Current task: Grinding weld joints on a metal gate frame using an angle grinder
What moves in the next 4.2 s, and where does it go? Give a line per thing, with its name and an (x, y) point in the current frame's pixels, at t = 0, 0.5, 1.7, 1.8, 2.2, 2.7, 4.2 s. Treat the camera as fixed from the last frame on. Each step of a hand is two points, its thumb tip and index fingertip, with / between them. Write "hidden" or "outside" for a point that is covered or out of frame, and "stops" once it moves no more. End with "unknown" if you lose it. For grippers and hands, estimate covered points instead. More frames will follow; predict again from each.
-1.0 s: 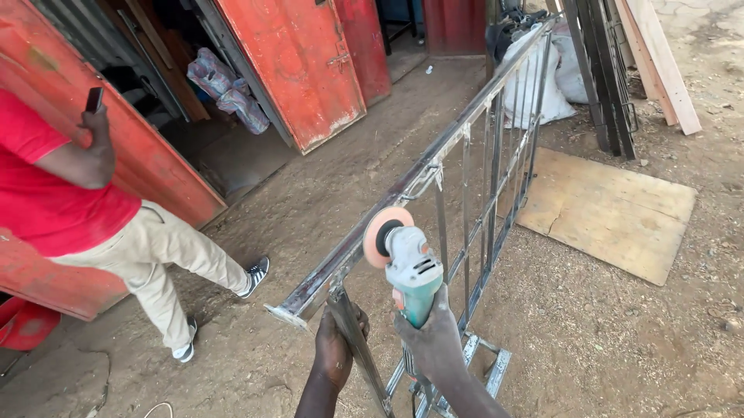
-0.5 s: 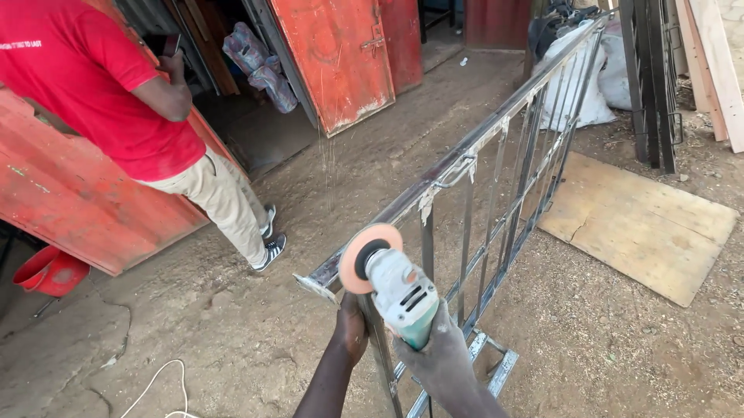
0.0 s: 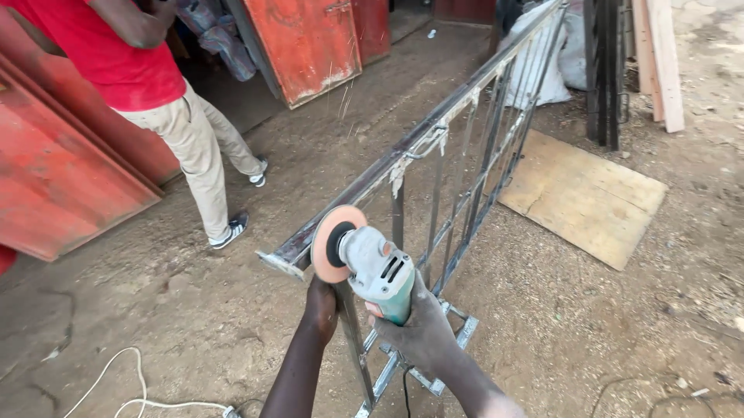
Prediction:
teal angle grinder: (379, 272) (452, 238) (455, 204) (453, 203) (454, 199) (455, 242) outside
metal gate frame: (448, 197) (460, 175) (458, 160) (455, 161) (456, 155) (420, 205) (440, 230)
left hand: (326, 261)/(349, 260) (335, 261)/(354, 269) (323, 266)/(347, 281) (322, 267)/(343, 280) (321, 266)/(342, 282) (320, 275)/(338, 282) (421, 223)/(391, 198)
right hand: (369, 315)/(391, 262) (429, 268)/(438, 241) (433, 228)/(449, 204) (433, 227)/(449, 203) (434, 227)/(451, 205) (439, 260)/(454, 244) outside

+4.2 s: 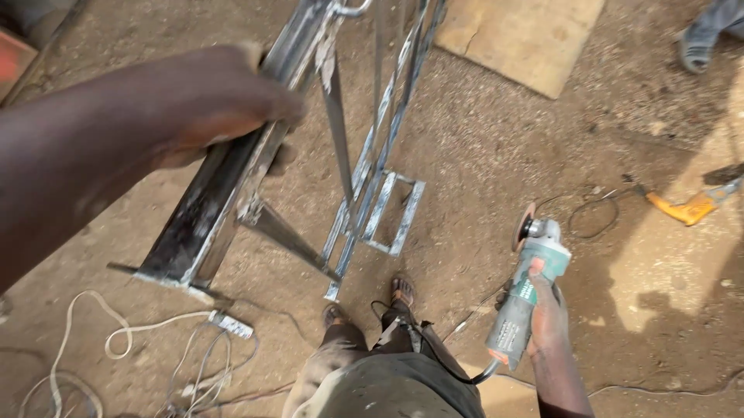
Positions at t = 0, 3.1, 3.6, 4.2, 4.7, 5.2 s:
teal angle grinder: (531, 279) (481, 296) (468, 292) (398, 348) (487, 338) (526, 341)
metal gate frame: (343, 116) (295, 222) (275, 251) (254, 281) (270, 306) (267, 334)
left hand: (307, 116)/(263, 79) (232, 354)/(209, 357) unknown
right hand: (530, 272)/(523, 276) (476, 291)/(474, 293) (460, 283)/(460, 287) (404, 368)/(382, 328) (486, 342)/(468, 317) (530, 337)/(509, 319)

